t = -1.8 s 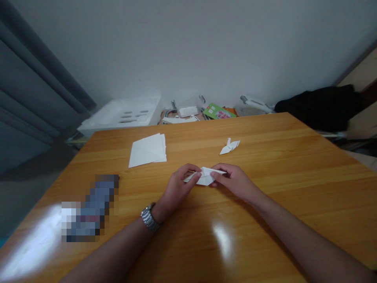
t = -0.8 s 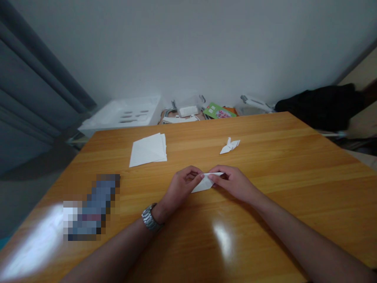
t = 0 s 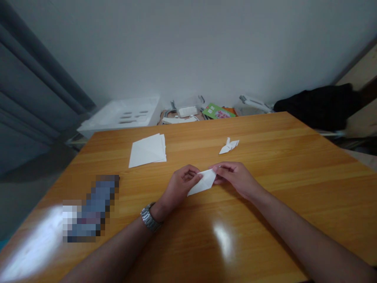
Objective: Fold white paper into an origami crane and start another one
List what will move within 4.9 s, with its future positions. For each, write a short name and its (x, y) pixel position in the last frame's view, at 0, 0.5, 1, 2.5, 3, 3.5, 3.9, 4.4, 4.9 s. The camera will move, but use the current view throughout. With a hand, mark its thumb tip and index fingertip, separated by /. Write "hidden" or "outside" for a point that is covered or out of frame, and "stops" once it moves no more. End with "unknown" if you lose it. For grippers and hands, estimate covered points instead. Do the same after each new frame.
white paper being folded: (204, 181) (204, 181) (205, 188) (205, 182) (211, 175) (208, 176) stops
left hand: (204, 175)/(200, 176) (204, 175)/(199, 176) (205, 178)/(203, 181) (205, 182)/(205, 173) (209, 196)/(212, 183) (211, 198)/(213, 180) (210, 196)/(214, 181) (206, 189)/(207, 176) (203, 193)/(206, 179)
right hand: (213, 169)/(209, 170) (214, 168)/(209, 169) (209, 175)/(207, 175) (212, 170)/(212, 175) (217, 164)/(215, 157) (212, 178)/(202, 167) (212, 181)/(203, 169) stops

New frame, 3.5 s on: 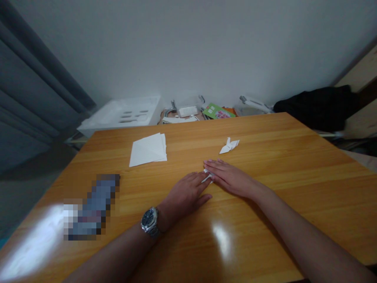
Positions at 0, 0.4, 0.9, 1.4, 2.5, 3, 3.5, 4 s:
left hand: (211, 197)/(213, 179) (210, 196)/(214, 180) (206, 189)/(207, 175) (203, 192)/(206, 179) (197, 198)/(203, 185) (206, 208)/(210, 187) (205, 204)/(208, 185) (201, 195)/(203, 177)
right hand: (212, 178)/(202, 167) (212, 180)/(203, 169) (213, 182)/(203, 168) (213, 183)/(204, 168) (212, 185)/(204, 168) (213, 183)/(204, 168) (217, 174)/(212, 158) (216, 181)/(211, 162)

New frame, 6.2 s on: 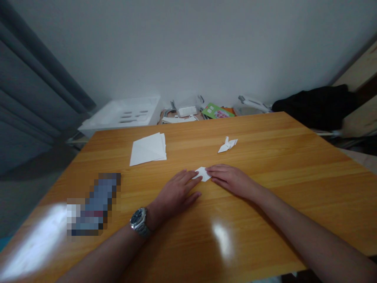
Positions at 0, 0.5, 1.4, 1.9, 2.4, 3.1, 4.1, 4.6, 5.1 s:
white paper being folded: (203, 174) (202, 178) (205, 178) (204, 175) (202, 177) (200, 178) (200, 181) stops
left hand: (199, 194)/(202, 179) (196, 187)/(200, 181) (196, 187)/(201, 180) (201, 196)/(206, 181) (199, 190)/(203, 176) (197, 188)/(199, 176) (193, 186)/(198, 176) stops
right hand: (213, 180)/(205, 177) (211, 181)/(208, 181) (213, 173)/(206, 171) (213, 175)/(206, 170) (209, 183)/(201, 176) (207, 184)/(200, 175) (208, 184)/(210, 184) (208, 190)/(205, 189) (209, 195)/(206, 192)

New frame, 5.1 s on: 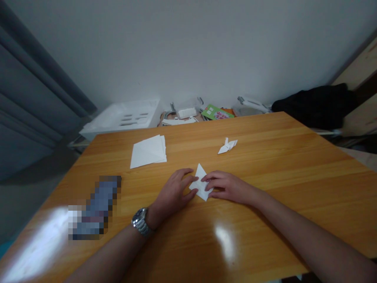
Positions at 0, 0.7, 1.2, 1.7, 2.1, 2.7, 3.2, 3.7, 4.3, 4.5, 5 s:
left hand: (195, 190)/(198, 180) (195, 190)/(199, 180) (197, 189)/(200, 181) (195, 187)/(199, 182) (195, 187)/(199, 183) (198, 180)/(196, 181) (197, 178)/(197, 175) stops
right hand: (210, 196)/(207, 194) (209, 192)/(209, 194) (210, 184)/(207, 185) (209, 187)/(204, 183) (208, 185)/(204, 183) (206, 180)/(208, 182) (206, 176)/(209, 178) (206, 177)/(209, 176) (209, 180)/(208, 179) (208, 179)/(209, 178) (207, 178)/(205, 172)

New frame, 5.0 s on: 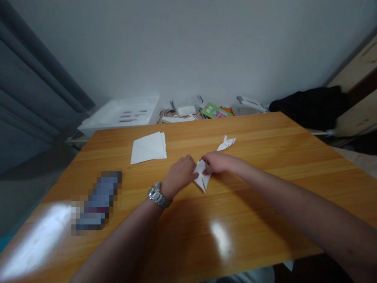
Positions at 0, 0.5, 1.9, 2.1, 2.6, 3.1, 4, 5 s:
left hand: (196, 173)/(194, 171) (198, 166)/(196, 162) (200, 175)/(196, 167) (202, 170)/(197, 169) (201, 167)/(200, 171) (199, 171)/(201, 169) (201, 171)/(203, 167) (203, 168)/(202, 168)

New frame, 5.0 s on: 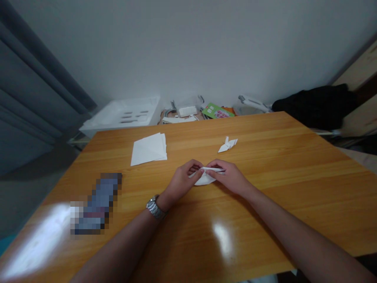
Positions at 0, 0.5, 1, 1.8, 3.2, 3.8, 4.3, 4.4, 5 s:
left hand: (204, 170)/(203, 170) (202, 169)/(200, 169) (204, 169)/(202, 172) (203, 169)/(201, 171) (200, 171)/(204, 166) (196, 165)/(202, 162) (203, 168)/(204, 166) stops
right hand: (207, 171)/(207, 170) (210, 167)/(210, 167) (212, 165)/(209, 167) (214, 161)/(210, 167) (211, 167)/(211, 169) (209, 171)/(210, 177) (209, 172)/(210, 177) (209, 172)/(210, 177) (210, 169)/(209, 174)

